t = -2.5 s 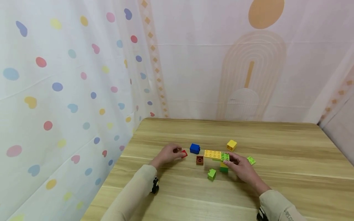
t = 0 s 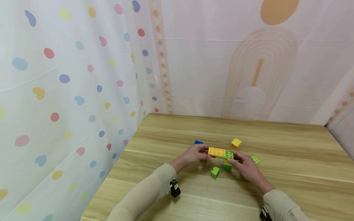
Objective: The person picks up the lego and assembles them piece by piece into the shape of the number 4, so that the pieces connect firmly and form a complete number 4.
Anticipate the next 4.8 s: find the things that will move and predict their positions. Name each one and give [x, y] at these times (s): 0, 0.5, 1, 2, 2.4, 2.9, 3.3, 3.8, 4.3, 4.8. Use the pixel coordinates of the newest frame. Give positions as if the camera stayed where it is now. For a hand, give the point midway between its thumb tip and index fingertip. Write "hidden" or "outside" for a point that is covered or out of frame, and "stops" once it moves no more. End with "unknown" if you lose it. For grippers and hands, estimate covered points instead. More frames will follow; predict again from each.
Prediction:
left hand: [203, 153] [204, 149] [205, 149] [205, 147] [206, 147] [208, 147] [208, 148] [202, 139] [194, 133] [208, 146]

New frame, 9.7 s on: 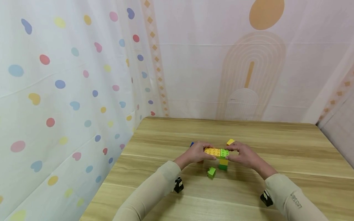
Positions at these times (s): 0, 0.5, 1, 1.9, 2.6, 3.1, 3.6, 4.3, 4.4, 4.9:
right hand: [215, 152] [214, 153] [214, 152] [214, 154] [214, 154] [218, 148] [235, 140] [226, 142] [225, 143] [228, 145]

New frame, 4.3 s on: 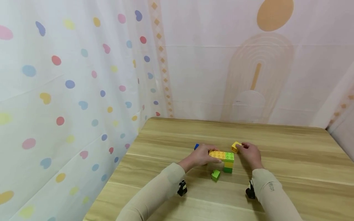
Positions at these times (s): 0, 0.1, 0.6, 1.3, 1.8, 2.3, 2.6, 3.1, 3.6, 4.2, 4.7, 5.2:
yellow square lego brick: [236, 147] [236, 147] [239, 149] [237, 150] [238, 151] [238, 145] [235, 145] [231, 150] stops
left hand: [212, 157] [212, 157] [213, 156] [212, 156] [212, 156] [212, 157] [212, 156] [213, 157] [213, 157] [213, 157] [212, 154] [194, 137]
right hand: [231, 144] [230, 145] [233, 147] [229, 148] [228, 151] [227, 144] [225, 144] [221, 150] stops

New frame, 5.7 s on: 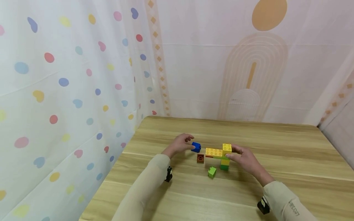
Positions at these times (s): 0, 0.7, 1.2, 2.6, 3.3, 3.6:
blue square lego brick: [196, 147] [196, 147] [194, 140] [211, 146] stops
left hand: [187, 142] [191, 146] [189, 140] [202, 147] stops

